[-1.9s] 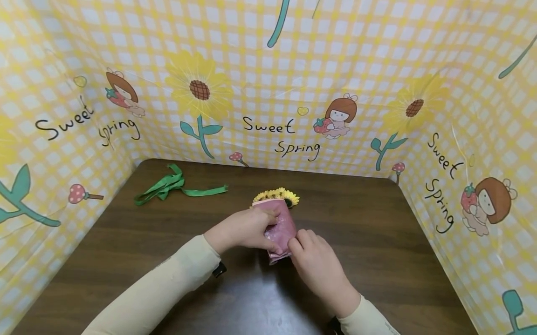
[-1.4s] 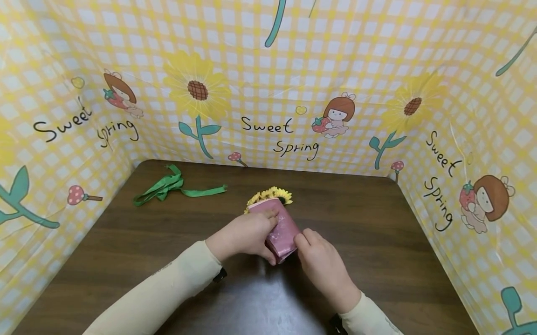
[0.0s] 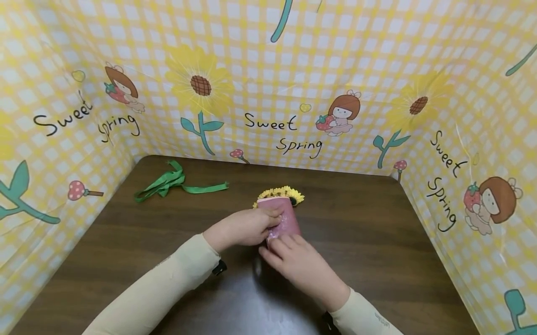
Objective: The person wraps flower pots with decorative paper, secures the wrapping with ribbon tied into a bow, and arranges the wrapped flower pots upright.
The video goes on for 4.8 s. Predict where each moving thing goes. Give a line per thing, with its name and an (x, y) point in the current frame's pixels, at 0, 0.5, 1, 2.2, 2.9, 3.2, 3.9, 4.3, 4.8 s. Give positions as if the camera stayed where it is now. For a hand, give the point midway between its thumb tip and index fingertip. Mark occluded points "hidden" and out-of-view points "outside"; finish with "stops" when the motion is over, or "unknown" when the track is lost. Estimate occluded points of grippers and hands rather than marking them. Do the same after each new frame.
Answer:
left hand: (270, 223) (274, 230) (275, 233) (276, 233) (274, 230) (274, 230) (275, 222) (274, 220) (270, 220)
right hand: (263, 251) (296, 240) (303, 249) (294, 247) (282, 220) (281, 221) (288, 223) (293, 225) (289, 226)

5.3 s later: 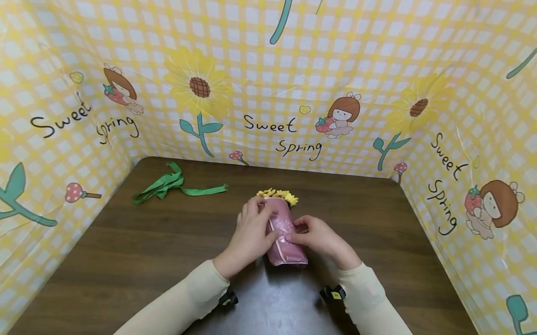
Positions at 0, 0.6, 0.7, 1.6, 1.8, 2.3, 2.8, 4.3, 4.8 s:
left hand: (269, 222) (272, 224) (272, 224) (275, 224) (275, 224) (275, 225) (274, 223) (257, 221) (206, 197)
right hand: (281, 230) (275, 246) (275, 248) (273, 252) (280, 247) (275, 257) (275, 240) stops

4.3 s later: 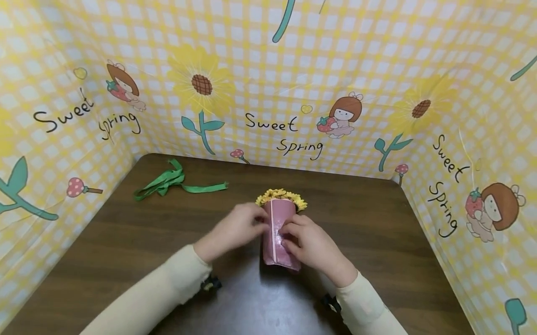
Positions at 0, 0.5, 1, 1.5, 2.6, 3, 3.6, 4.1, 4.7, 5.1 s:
green ribbon: (172, 180) (173, 180) (219, 183) (245, 195) (252, 195) (254, 196) stops
left hand: (257, 219) (207, 195) (264, 154) (274, 202) (275, 234) (275, 235) (276, 234) (273, 231) (263, 232) (264, 235)
right hand: (273, 237) (273, 237) (273, 237) (272, 237) (332, 194) (344, 196) (356, 198) (283, 229) (280, 241) (278, 239)

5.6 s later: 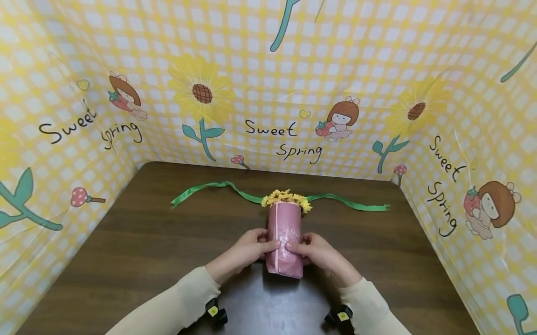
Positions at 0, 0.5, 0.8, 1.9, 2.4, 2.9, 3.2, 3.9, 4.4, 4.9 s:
yellow flowers wrapped in pink paper: (284, 233) (276, 186) (274, 185) (273, 191) (275, 212) (275, 226) stops
green ribbon: (260, 201) (260, 201) (260, 201) (260, 201) (260, 201) (260, 201) (260, 201) (260, 201) (251, 237) (255, 224)
left hand: (268, 235) (260, 193) (258, 189) (259, 196) (260, 216) (258, 232) (256, 233) (253, 226) (219, 214) (237, 179)
right hand: (281, 241) (273, 197) (270, 193) (272, 201) (274, 220) (274, 230) (266, 228) (261, 231) stops

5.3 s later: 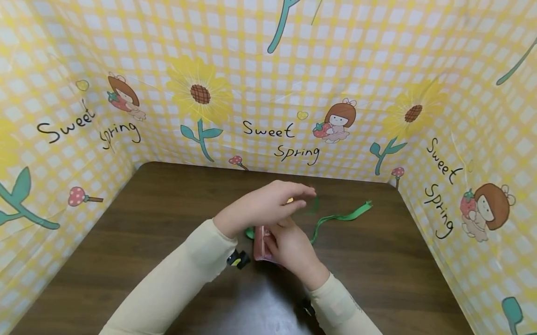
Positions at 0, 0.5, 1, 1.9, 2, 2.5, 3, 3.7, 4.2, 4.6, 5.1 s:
green ribbon: (250, 234) (278, 213) (274, 213) (288, 225) (287, 225) (286, 225) (282, 222) (273, 219) (275, 220) (277, 220) (278, 222)
left hand: (298, 197) (261, 224) (266, 233) (266, 236) (267, 236) (267, 236) (267, 235) (265, 233) (262, 227) stops
right hand: (257, 229) (260, 228) (276, 216) (345, 233) (341, 222) (331, 209) (264, 173) (265, 208) (271, 226) (273, 227) (278, 222)

